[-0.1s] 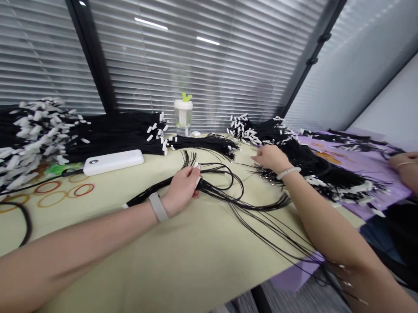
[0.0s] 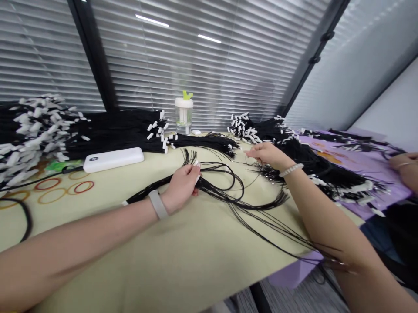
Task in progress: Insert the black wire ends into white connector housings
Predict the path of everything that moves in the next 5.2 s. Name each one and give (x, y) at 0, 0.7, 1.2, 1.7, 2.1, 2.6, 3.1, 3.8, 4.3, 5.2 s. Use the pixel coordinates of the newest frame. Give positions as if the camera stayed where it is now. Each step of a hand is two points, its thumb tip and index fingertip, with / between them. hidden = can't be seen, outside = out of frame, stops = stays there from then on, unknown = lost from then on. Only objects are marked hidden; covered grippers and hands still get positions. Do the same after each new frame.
looped black wire harness with white connectors: (227, 193) (228, 193) (233, 204) (238, 209) (238, 209) (238, 209) (238, 209) (238, 209) (238, 209) (221, 210)
left hand: (201, 165)/(200, 178) (201, 166)/(202, 178) (214, 177)/(206, 188) (246, 160)/(247, 158) (243, 164)/(242, 167) (239, 165)/(240, 168) (242, 164)/(241, 167) (240, 161)/(239, 164) (242, 140)/(242, 144) (199, 203)/(190, 211)
right hand: (249, 153)/(253, 157) (245, 152)/(248, 159) (254, 160)/(254, 163) (249, 163)/(249, 167) (249, 164)/(247, 167) (247, 166)/(243, 167) (248, 165)/(248, 171) (241, 168)/(245, 175) (265, 156)/(266, 149) (223, 174)/(223, 174)

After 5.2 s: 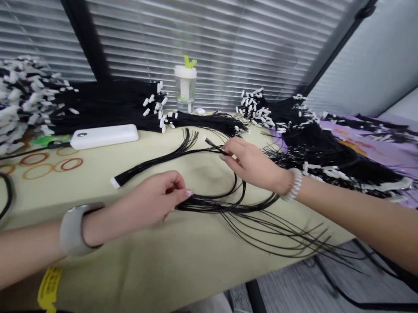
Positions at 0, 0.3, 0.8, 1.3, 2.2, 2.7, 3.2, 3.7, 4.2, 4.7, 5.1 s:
looped black wire harness with white connectors: (219, 200) (198, 208) (192, 195) (198, 211) (205, 220) (202, 207) (202, 204) (201, 204) (201, 215) (199, 225) (199, 226)
left hand: (193, 190)/(182, 198) (168, 178)/(167, 188) (150, 168)/(158, 178) (152, 181)/(157, 191) (161, 197)/(161, 209) (163, 183)/(164, 192) (162, 181)/(164, 188) (164, 179)/(166, 189) (169, 184)/(174, 199) (173, 184)/(172, 205) (170, 187)/(170, 208)
right hand: (225, 158)/(226, 159) (204, 180)/(196, 179) (218, 170)/(217, 169) (193, 202)/(186, 207) (181, 212)/(197, 217) (223, 179)/(223, 185) (254, 131)/(251, 132) (263, 117)/(260, 115) (234, 141)/(227, 120) (200, 189)/(202, 190) (202, 189)/(202, 190)

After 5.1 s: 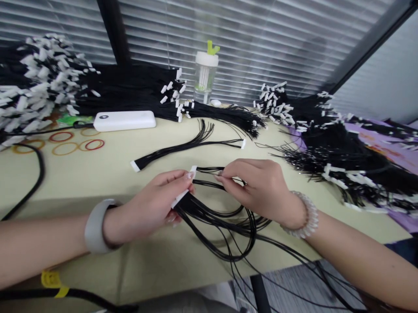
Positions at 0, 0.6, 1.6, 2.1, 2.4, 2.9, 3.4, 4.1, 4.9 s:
looped black wire harness with white connectors: (221, 215) (220, 215) (219, 217) (220, 223) (231, 216) (232, 222) (232, 222) (226, 206) (222, 216)
left hand: (193, 174)/(191, 195) (196, 173)/(192, 195) (199, 178)/(193, 197) (202, 186)/(194, 204) (199, 176)/(194, 196) (199, 186)/(193, 204) (200, 185)/(193, 203) (192, 173)/(193, 188) (199, 178)/(199, 195)
right hand: (225, 179)/(224, 181) (228, 183)/(226, 185) (226, 185)/(226, 186) (220, 188)/(221, 192) (228, 192)/(250, 177) (206, 211)/(229, 221) (209, 211)/(215, 217) (251, 162)/(252, 164) (224, 177)/(226, 183)

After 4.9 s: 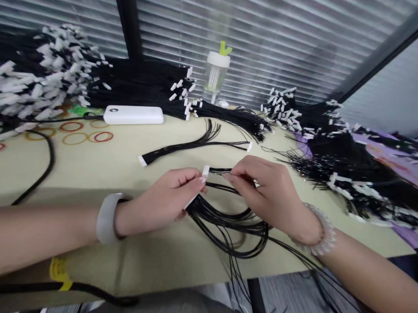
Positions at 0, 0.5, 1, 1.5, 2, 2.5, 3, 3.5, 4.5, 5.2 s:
looped black wire harness with white connectors: (229, 217) (229, 220) (228, 222) (227, 222) (231, 214) (235, 212) (235, 212) (234, 209) (228, 212) (226, 213)
left hand: (208, 177)/(205, 194) (208, 184)/(203, 200) (211, 189)/(203, 205) (211, 186)/(200, 202) (205, 171)/(199, 191) (201, 174)/(196, 185) (203, 177)/(195, 189) (203, 173)/(196, 187) (203, 171)/(196, 190) (203, 171)/(195, 191)
right hand: (233, 178)/(234, 184) (229, 179)/(228, 183) (226, 181)/(226, 187) (222, 180)/(222, 186) (230, 186)/(244, 170) (230, 213)/(244, 220) (215, 206)/(215, 211) (235, 194)/(238, 201) (233, 184)/(231, 187) (234, 188)/(233, 191)

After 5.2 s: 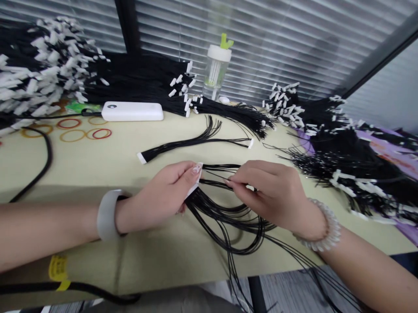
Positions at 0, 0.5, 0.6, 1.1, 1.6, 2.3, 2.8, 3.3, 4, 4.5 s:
looped black wire harness with white connectors: (227, 211) (227, 213) (227, 217) (227, 224) (229, 218) (236, 217) (237, 214) (234, 208) (230, 209) (229, 209)
left hand: (203, 168)/(195, 188) (206, 169)/(195, 192) (208, 173)/(195, 195) (209, 180)/(198, 198) (208, 175)/(199, 193) (206, 172)/(198, 188) (206, 172)/(198, 188) (205, 173)/(197, 190) (205, 168)/(198, 189) (203, 168)/(197, 189)
right hand: (235, 185)/(235, 189) (237, 184)/(237, 189) (234, 185)/(232, 189) (224, 192)/(223, 193) (224, 188)/(235, 186) (213, 206)/(224, 216) (221, 203)/(226, 211) (297, 119)/(296, 106) (238, 176)/(240, 182) (236, 175)/(239, 182)

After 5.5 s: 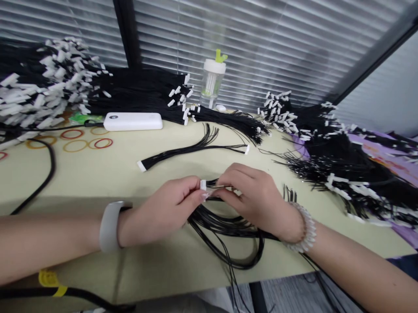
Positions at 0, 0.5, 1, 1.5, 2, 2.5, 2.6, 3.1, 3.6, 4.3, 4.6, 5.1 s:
looped black wire harness with white connectors: (226, 223) (232, 201) (235, 212) (233, 214) (230, 209) (225, 216) (225, 216) (224, 216) (223, 215) (223, 225) (224, 226) (233, 207)
left hand: (208, 190)/(198, 206) (195, 170)/(195, 182) (196, 182)/(196, 190) (199, 178)/(198, 188) (202, 177)/(197, 192) (200, 176)/(195, 195) (200, 176)/(195, 196) (202, 177)/(195, 195) (203, 176)/(195, 197) (206, 188)/(196, 203) (206, 187)/(196, 204) (197, 169)/(193, 186)
right hand: (220, 188)/(220, 187) (242, 190)/(275, 196) (214, 207)/(221, 219) (227, 207)/(228, 213) (303, 121)/(297, 109) (230, 185)/(228, 187) (230, 186)/(228, 187) (232, 190)/(227, 188) (233, 189)/(228, 189) (220, 201)/(222, 201) (219, 198)/(221, 201) (240, 189)/(260, 191)

